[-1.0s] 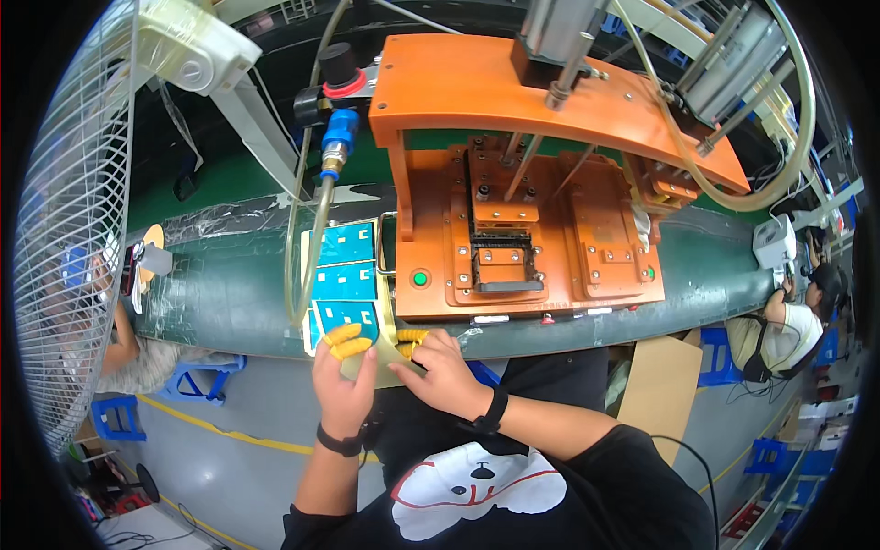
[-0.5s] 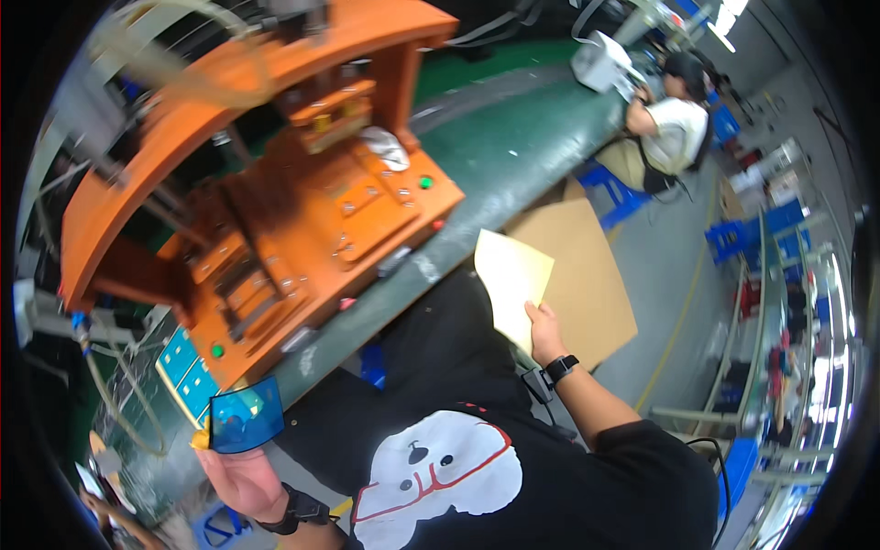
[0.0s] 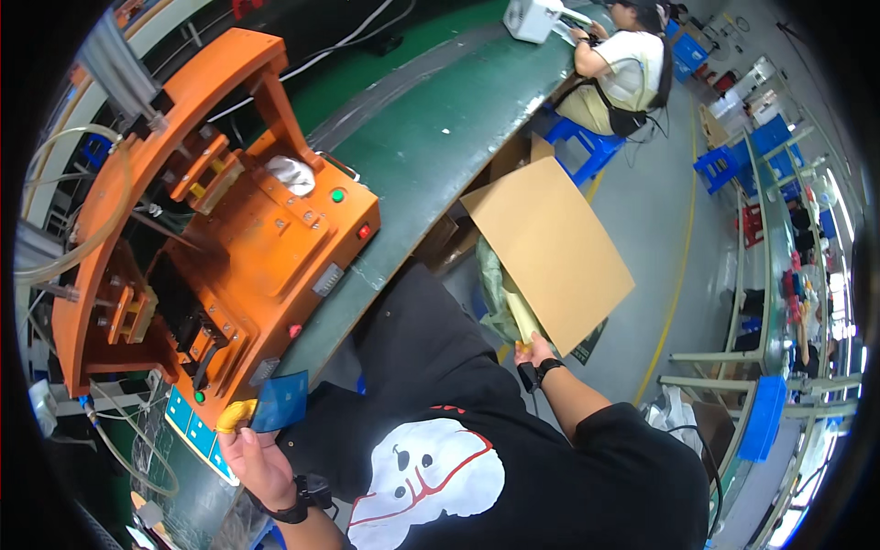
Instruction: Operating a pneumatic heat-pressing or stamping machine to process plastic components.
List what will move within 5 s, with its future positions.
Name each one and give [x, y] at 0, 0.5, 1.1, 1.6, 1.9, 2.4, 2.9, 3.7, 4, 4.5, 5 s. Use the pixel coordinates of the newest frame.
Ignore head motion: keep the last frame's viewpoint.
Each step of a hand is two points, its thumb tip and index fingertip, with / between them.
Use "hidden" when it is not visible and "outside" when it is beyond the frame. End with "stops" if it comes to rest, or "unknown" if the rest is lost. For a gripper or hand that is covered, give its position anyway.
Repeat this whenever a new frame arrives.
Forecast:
blue translucent film: [280, 401] [277, 400] [215, 372] [214, 354] [214, 345] [205, 351] [217, 311] hidden hidden hidden hidden
black plastic frame component: [188, 319] [188, 319] [268, 275] [379, 114] hidden hidden hidden hidden hidden hidden hidden
black plastic frame component: hidden hidden hidden hidden hidden hidden [408, 117] [159, 358] [146, 377] stops
blue translucent film: [224, 461] [224, 461] [224, 461] [224, 461] [224, 461] [224, 461] [224, 461] [224, 461] [219, 457] [211, 457] [237, 506]
left hand: [243, 434]/[234, 404] [254, 430]/[241, 408] [169, 357]/[170, 342] [169, 320]/[165, 307] [174, 334]/[171, 321] [178, 361]/[176, 352] [240, 446]/[222, 443] [262, 438]/[244, 436] [236, 448]/[225, 446] [210, 464]/[205, 461] [244, 518]/[227, 506]
right hand: [534, 329]/[522, 339] [291, 363]/[263, 341] [334, 205]/[326, 193] [407, 105]/[405, 112] [310, 112]/[311, 110] [332, 88]/[331, 90] [524, 66]/[504, 69] [218, 374]/[192, 338] [225, 409]/[182, 376] [274, 465]/[254, 447] [263, 433]/[243, 416]

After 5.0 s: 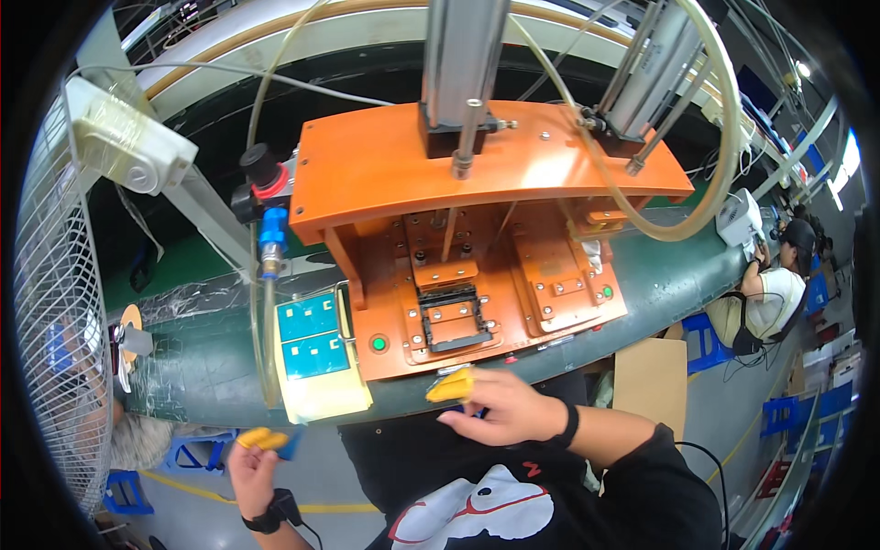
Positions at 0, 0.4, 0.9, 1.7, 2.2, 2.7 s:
black plastic frame component: [451, 308] [472, 309] [598, 311] hidden hidden hidden
blue translucent film: [287, 443] [423, 439] [424, 350] [398, 285] [426, 271] [433, 274]
left hand: [272, 452]/[263, 430] [393, 429]/[395, 404] [390, 325]/[391, 294] [365, 251]/[360, 238] [406, 253]/[407, 237] [435, 365]/[397, 301]
right hand: [446, 423]/[436, 397] [472, 372]/[471, 346] [599, 342]/[594, 317] [596, 203]/[587, 211] [613, 288]/[615, 287] [603, 310]/[621, 298]

